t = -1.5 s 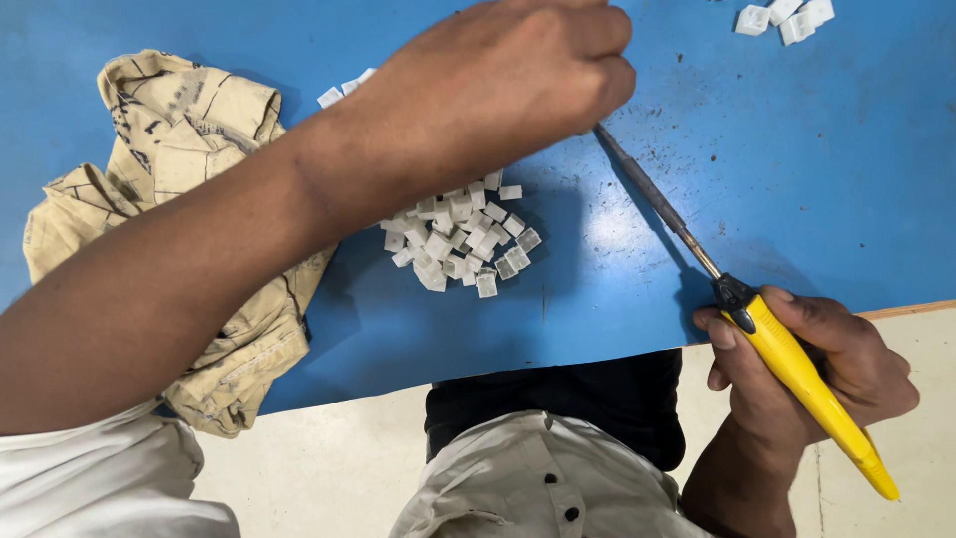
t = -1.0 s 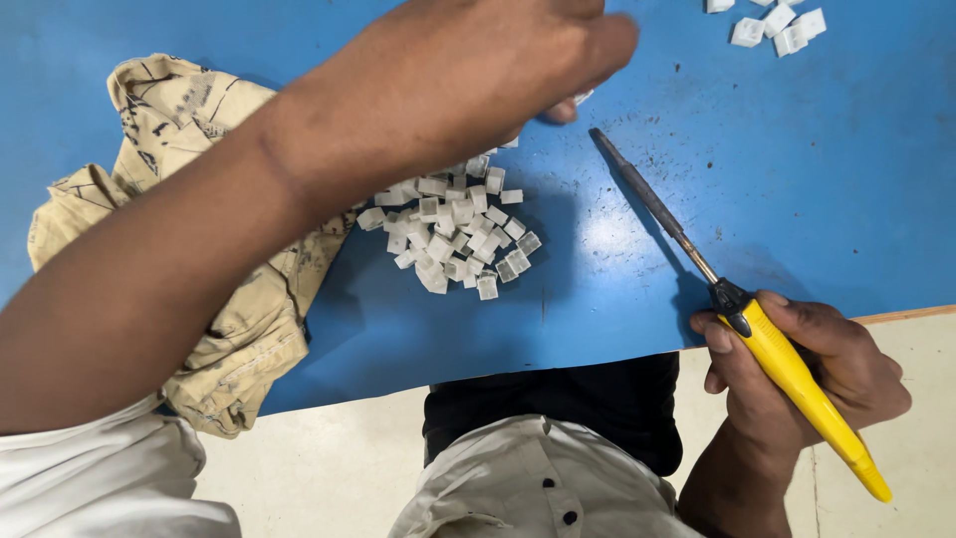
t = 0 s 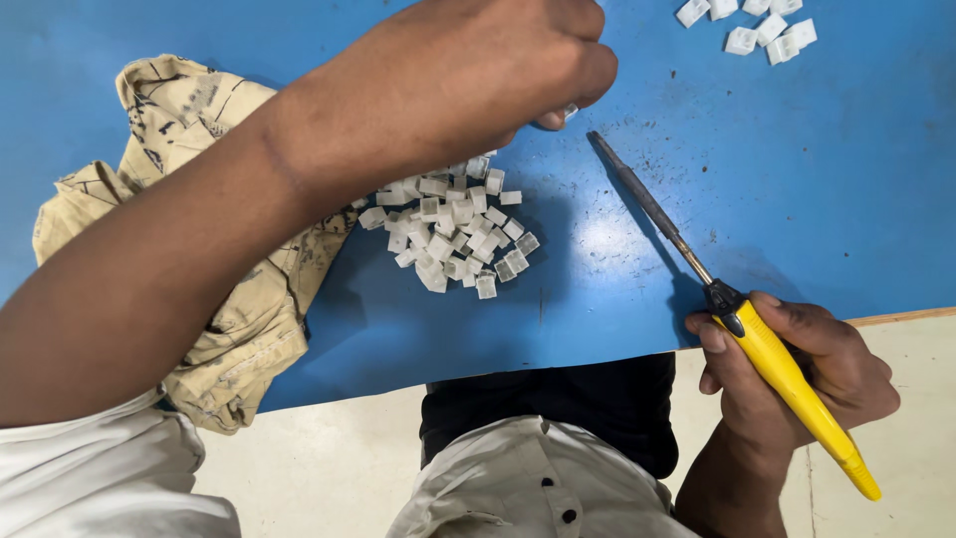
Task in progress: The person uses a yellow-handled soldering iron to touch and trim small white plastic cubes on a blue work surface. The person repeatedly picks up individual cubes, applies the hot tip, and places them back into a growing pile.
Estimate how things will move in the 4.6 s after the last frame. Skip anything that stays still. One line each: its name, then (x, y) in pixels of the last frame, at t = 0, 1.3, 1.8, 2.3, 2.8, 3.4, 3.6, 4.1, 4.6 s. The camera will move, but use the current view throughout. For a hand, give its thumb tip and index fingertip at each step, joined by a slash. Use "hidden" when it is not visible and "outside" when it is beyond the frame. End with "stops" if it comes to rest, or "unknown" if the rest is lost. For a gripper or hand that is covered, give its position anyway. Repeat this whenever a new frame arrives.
small white plastic cube: (569, 112) (582, 133) (580, 111) (571, 118) (574, 141) (576, 111) (577, 101) (679, 28) (679, 28)
left hand: (558, 96)/(540, 88) (563, 102)/(564, 99) (566, 93)/(576, 81) (566, 119)/(565, 97) (553, 117)/(554, 110) (566, 101)/(564, 98) (553, 75)/(563, 61) (504, 153)/(498, 116) (567, 120)/(555, 88)

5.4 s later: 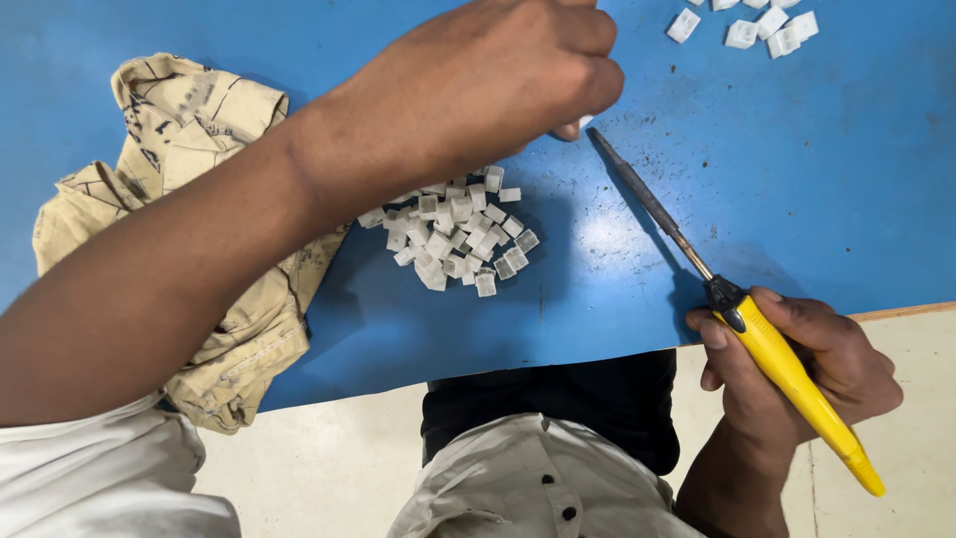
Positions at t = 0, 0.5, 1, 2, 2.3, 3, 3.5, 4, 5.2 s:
small white plastic cube: (586, 121) (590, 127) (592, 122) (572, 117) (583, 127) (641, 80) (691, 40) stops
small white plastic cube: (509, 194) (509, 194) (509, 194) (509, 194) (509, 194) (509, 194) (509, 194) hidden (572, 120)
left hand: (574, 109)/(566, 98) (578, 115)/(564, 110) (567, 107)/(560, 100) (561, 115)/(560, 97) (565, 114)/(555, 108) (569, 109)/(567, 105) (548, 149)/(579, 100) (503, 170)/(497, 176) (552, 104)/(549, 102)

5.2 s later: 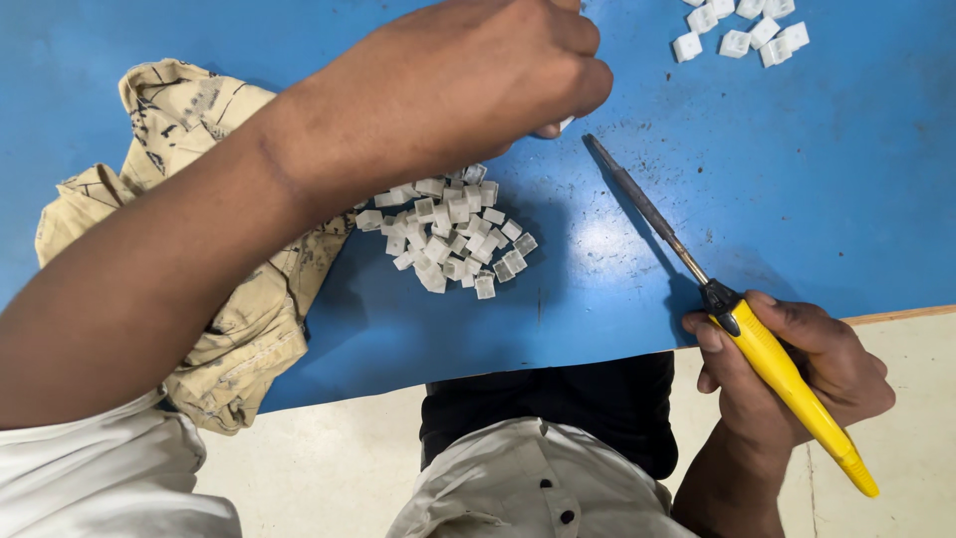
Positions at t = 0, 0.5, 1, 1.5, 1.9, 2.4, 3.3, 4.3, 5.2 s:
small white plastic cube: (565, 123) (576, 131) (576, 121) (576, 111) (563, 116) hidden hidden (699, 82) (699, 82)
left hand: (546, 107)/(543, 105) (563, 107)/(550, 112) (559, 101)/(558, 102) (568, 87)/(580, 90) (558, 121)/(555, 96) (552, 118)/(540, 113) (558, 95)/(561, 83) (481, 132)/(484, 99) (555, 98)/(557, 89)

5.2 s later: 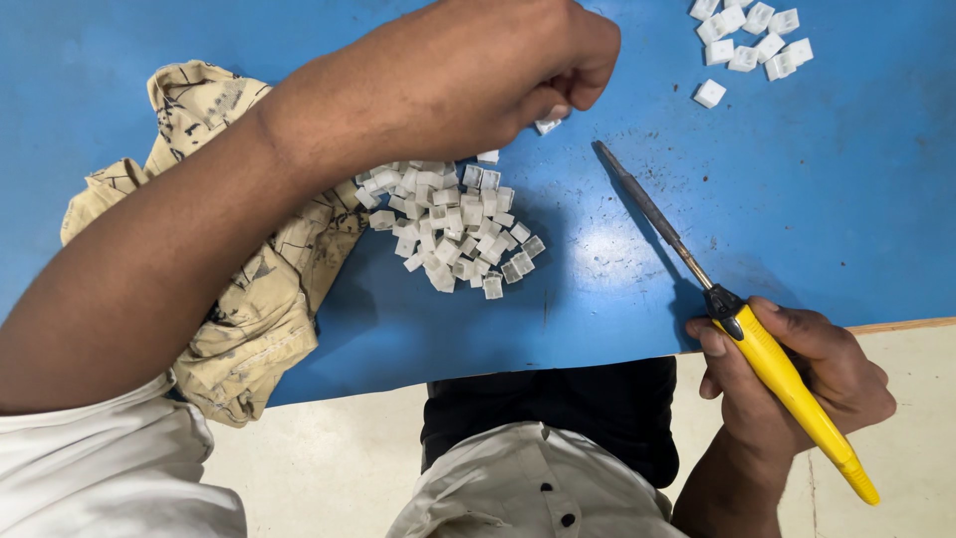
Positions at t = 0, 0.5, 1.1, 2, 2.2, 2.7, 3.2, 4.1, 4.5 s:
small white plastic cube: (548, 123) (560, 117) (589, 136) hidden hidden (583, 136) (614, 104) (689, 26) (689, 26)
left hand: (565, 103)/(567, 94) (535, 104)/(530, 97) (576, 116)/(569, 113) (582, 114)/(620, 105) (576, 124)/(569, 105) (564, 114)/(552, 111) (577, 109)/(570, 111) (502, 144)/(503, 133) (607, 116)/(594, 110)

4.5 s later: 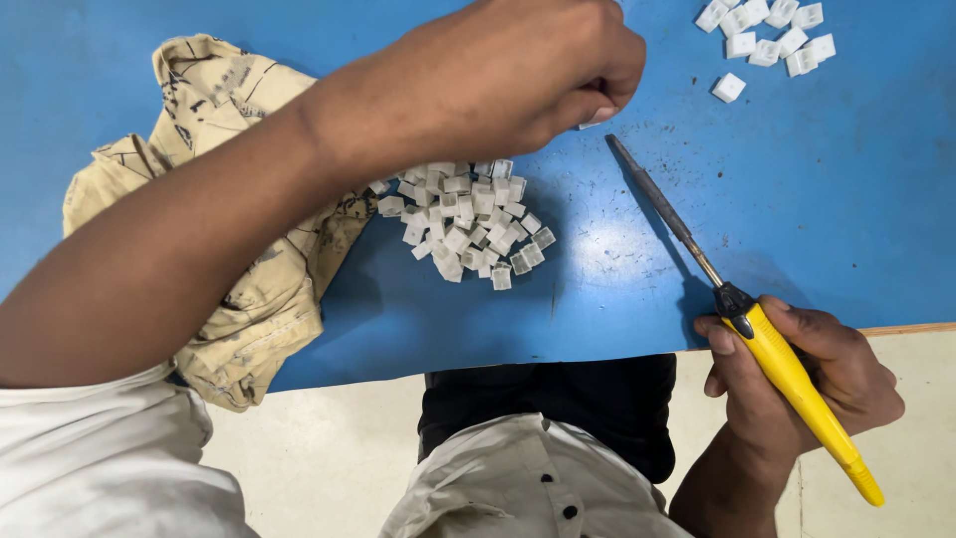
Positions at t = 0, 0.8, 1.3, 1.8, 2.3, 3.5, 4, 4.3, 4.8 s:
small white plastic cube: (589, 123) (602, 123) (600, 123) (598, 123) (594, 123) (725, 49) stops
left hand: (620, 107)/(606, 101) (596, 111)/(576, 103) (602, 113)/(591, 106) (570, 94)/(617, 107) (586, 111)/(576, 101) (573, 146)/(616, 77) (518, 205)/(529, 172) (509, 168)/(532, 172) (564, 120)/(585, 113)

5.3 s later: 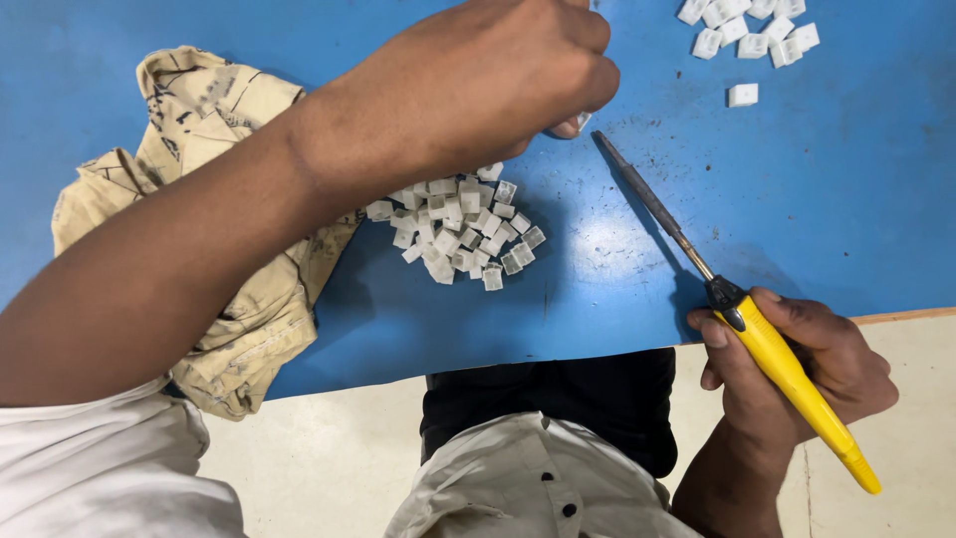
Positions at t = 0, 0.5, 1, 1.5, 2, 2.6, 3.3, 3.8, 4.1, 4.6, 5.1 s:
small white plastic cube: (584, 118) hidden hidden hidden (579, 119) (622, 85) (685, 35) stops
left hand: (564, 105)/(557, 97) (573, 105)/(568, 105) (570, 96)/(564, 97) (575, 98)/(596, 101) (572, 99)/(564, 92) (569, 101)/(575, 99) (528, 174)/(516, 119) (532, 134)/(524, 114) (574, 140)/(578, 93) (570, 114)/(557, 108) (564, 101)/(561, 104)

